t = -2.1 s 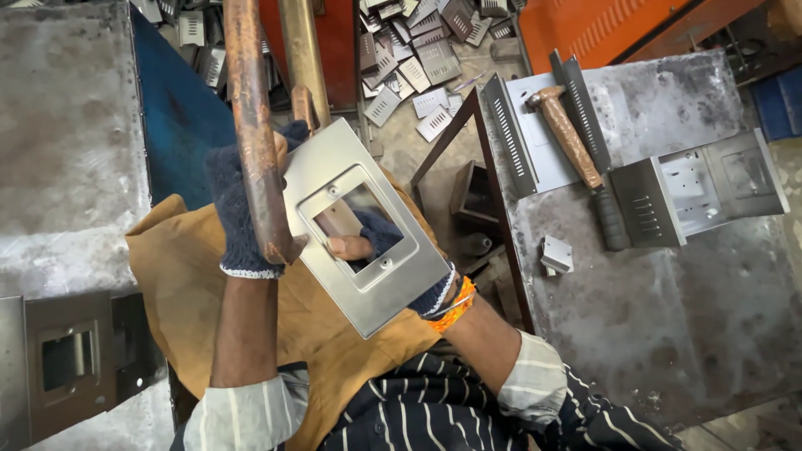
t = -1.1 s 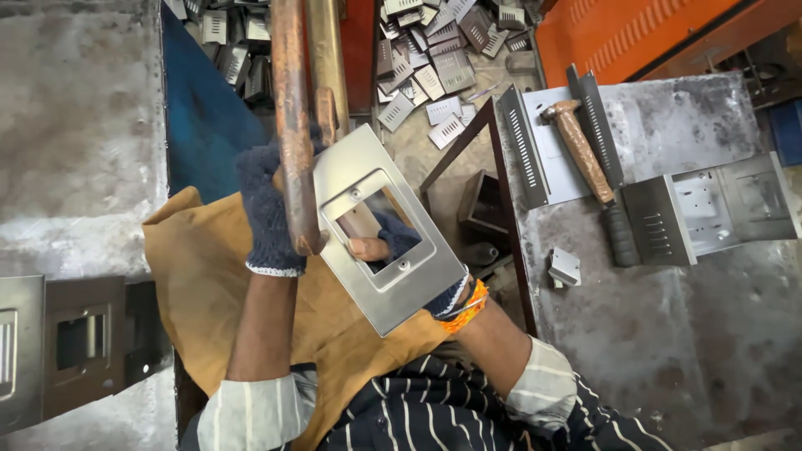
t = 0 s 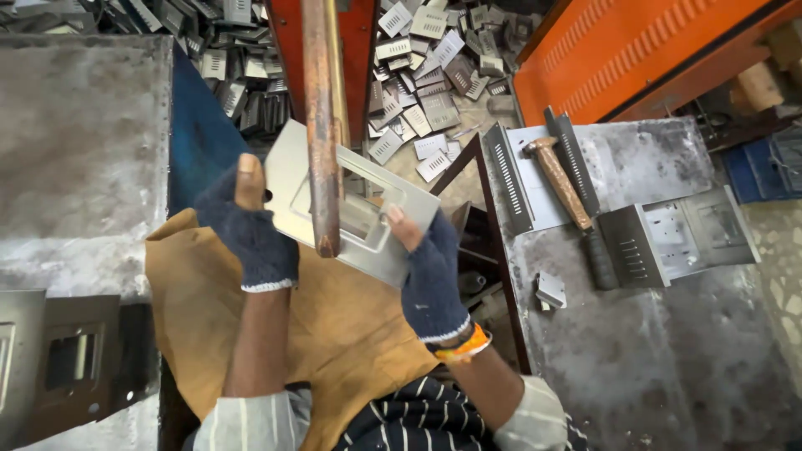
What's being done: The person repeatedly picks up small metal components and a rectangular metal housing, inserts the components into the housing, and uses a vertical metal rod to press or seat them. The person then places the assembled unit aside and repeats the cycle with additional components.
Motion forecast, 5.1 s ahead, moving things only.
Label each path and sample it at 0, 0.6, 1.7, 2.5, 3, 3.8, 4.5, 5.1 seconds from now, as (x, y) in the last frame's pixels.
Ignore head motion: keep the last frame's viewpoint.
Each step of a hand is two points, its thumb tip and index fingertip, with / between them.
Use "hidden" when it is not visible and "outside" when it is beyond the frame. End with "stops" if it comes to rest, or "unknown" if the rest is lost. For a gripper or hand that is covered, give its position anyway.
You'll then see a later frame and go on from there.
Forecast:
metal housing with rectangular window: (351, 203) (336, 199) (385, 280) (55, 339) outside hidden hidden hidden
metal housing with rectangular window: (674, 238) (674, 238) (674, 238) (674, 238) (674, 238) (674, 238) (692, 233) (698, 236)
small metal bracket: (355, 218) (350, 214) (385, 281) hidden hidden hidden hidden hidden
left hand: (248, 159)/(260, 201) (229, 157)/(246, 195) (227, 245)/(281, 234) unknown
right hand: (401, 218)/(397, 207) (382, 223)/(381, 206) (446, 267)/(431, 243) (270, 420)/(260, 370) (284, 405)/(277, 368) (359, 294)/(356, 274) (623, 234)/(648, 222) (670, 237)/(684, 234)

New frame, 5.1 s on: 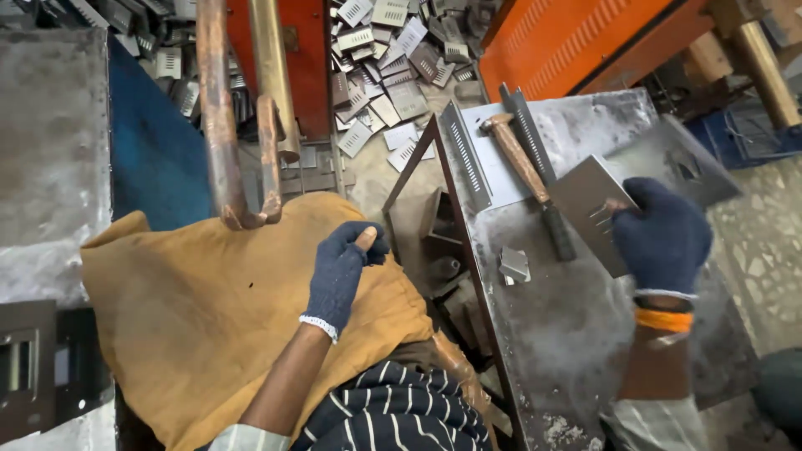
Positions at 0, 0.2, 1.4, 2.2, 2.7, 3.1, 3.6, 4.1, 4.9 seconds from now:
metal housing with rectangular window: (642, 194) (536, 242) (206, 203) (317, 179) (301, 195) (283, 201) (245, 218) (253, 234) (273, 218)
small metal bracket: (514, 262) (514, 262) (514, 262) (516, 250) (538, 218) (453, 215) (394, 215) (293, 227) (298, 222)
left hand: (372, 232)/(381, 235) (360, 245)/(388, 244) (124, 164)/(190, 168) (303, 159)/(293, 153) (266, 166)/(245, 149) (236, 156)/(230, 147) (220, 152)/(238, 175) (218, 150)/(241, 167) (244, 168)/(245, 160)
right hand: (614, 198)/(628, 194) (732, 182)/(647, 214) (354, 246)/(349, 219) (504, 253)/(538, 235) (549, 226)/(545, 201) (455, 212)/(463, 209) (393, 225)/(379, 218) (313, 220)/(297, 201) (289, 245)/(274, 230)

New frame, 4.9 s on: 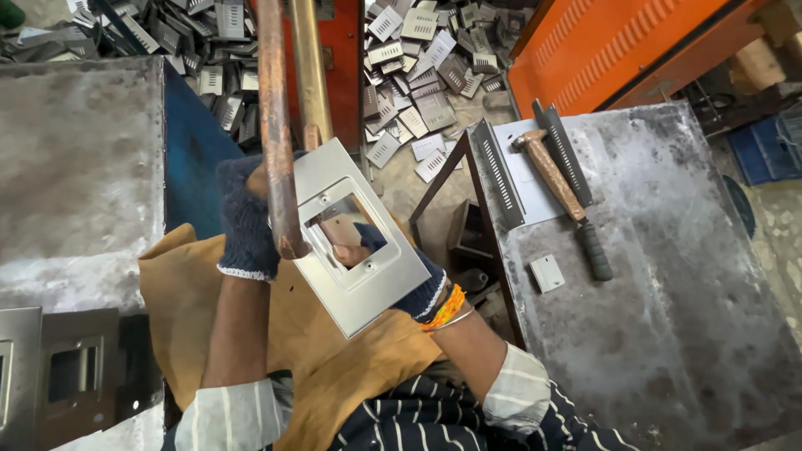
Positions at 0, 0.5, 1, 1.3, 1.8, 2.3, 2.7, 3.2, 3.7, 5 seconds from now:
metal housing with rectangular window: (348, 236) (354, 244) (361, 245) (361, 247) (359, 251) (360, 249) (366, 256) (361, 238) (324, 199) (311, 199)
small metal bracket: (341, 232) (337, 239) (342, 238) (341, 240) (337, 245) (338, 243) (344, 248) (346, 243) (326, 215) hidden
left hand: (293, 179)/(295, 172) (294, 187)/(278, 172) (305, 195)/(295, 173) (301, 189)/(294, 180) (304, 205)/(289, 190) (305, 198)/(296, 188) (300, 197)/(294, 184) (292, 186)/(282, 183) (214, 159)/(229, 202) (308, 271)/(318, 211)
right hand: (336, 254)/(320, 239) (336, 262)/(325, 241) (338, 259)/(325, 252) (336, 261)/(325, 253) (336, 266)/(324, 250) (337, 264)/(323, 246) (338, 269)/(327, 253) (407, 233)/(375, 230) (371, 219)/(371, 195) (361, 196)/(361, 182)

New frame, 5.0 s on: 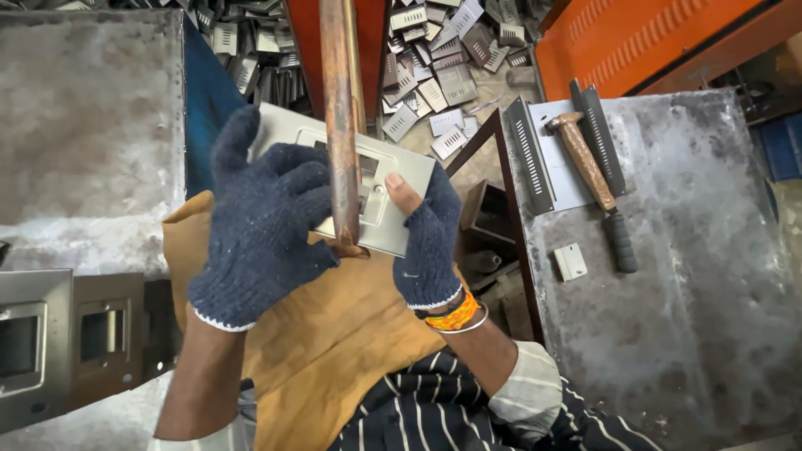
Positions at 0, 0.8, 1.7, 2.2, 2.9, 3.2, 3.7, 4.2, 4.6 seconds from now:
metal housing with rectangular window: (345, 182) (352, 191) (397, 297) (335, 358) (83, 175) (66, 199) (53, 202) (42, 224) (17, 278)
small metal bracket: hidden (372, 200) (401, 279) hidden hidden hidden hidden hidden hidden
left hand: (337, 256)/(353, 195) (275, 184)/(287, 159) (263, 277)/(296, 224) (244, 308)/(278, 298) (49, 180)/(83, 209) (156, 197)/(120, 208) (152, 185)/(139, 210) (152, 204)/(141, 224) (135, 250)/(121, 275)
right hand: (397, 182)/(396, 167) (418, 195)/(412, 176) (470, 254)/(462, 236) (374, 360)/(382, 329) (238, 346)/(228, 281) (250, 327)/(238, 278) (248, 322)/(241, 289) (159, 244)/(158, 217) (190, 266)/(188, 239)

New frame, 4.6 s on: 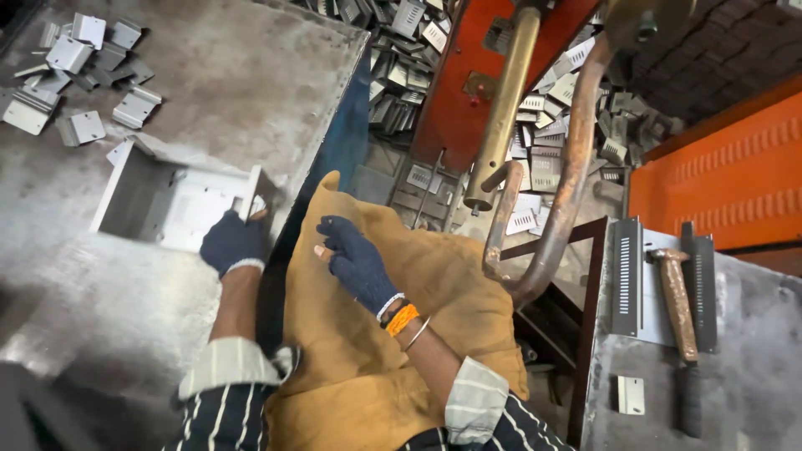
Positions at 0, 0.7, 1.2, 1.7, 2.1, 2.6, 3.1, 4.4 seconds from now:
metal housing with rectangular window: (186, 200) (160, 277) hidden hidden hidden (236, 307) stops
flat file with black handle: (689, 332) (689, 332) (689, 332) (702, 330) (726, 347) (706, 352) (714, 346) (482, 311)
left hand: (262, 211)/(240, 226) (276, 247)/(255, 227) (515, 326)/(522, 316) (523, 324)/(519, 317) (453, 256)/(453, 256) (435, 234)/(438, 235) (452, 214)/(455, 213) (531, 213)/(556, 213)
right hand: (317, 249)/(322, 224) (361, 283)/(360, 268) (620, 336)/(621, 338) (703, 385)/(717, 391) (738, 394)/(744, 398) (719, 395)/(728, 397) (705, 379)/(695, 384) (496, 389)/(453, 382)

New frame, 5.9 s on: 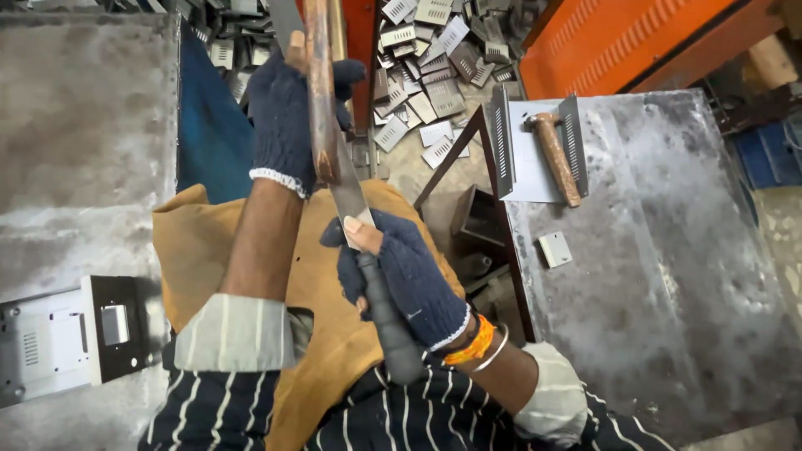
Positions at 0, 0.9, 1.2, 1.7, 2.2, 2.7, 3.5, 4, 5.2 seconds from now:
small metal bracket: (554, 249) (554, 249) (554, 249) (554, 249) (554, 249) (554, 249) (554, 249) (580, 222) (550, 200)
flat file with black handle: (348, 194) (467, 200) (568, 236) (565, 174) (544, 152) (540, 157) (578, 143) (578, 143) (599, 138)
left hand: (305, 120)/(334, 107) (292, 153)/(296, 146) (350, 202)/(361, 200) (355, 214)/(367, 213) (361, 215)/(371, 213) (366, 213)/(377, 212) (371, 211)/(379, 211) (371, 209)/(378, 210) (367, 200)/(376, 199)
right hand: (357, 226)/(332, 250) (442, 236)/(418, 252) (540, 259)/(535, 270) (545, 204)/(550, 209) (494, 192)/(526, 180) (509, 182)/(524, 173) (569, 194)/(576, 190) (570, 223)/(599, 216) (573, 204)/(565, 196)

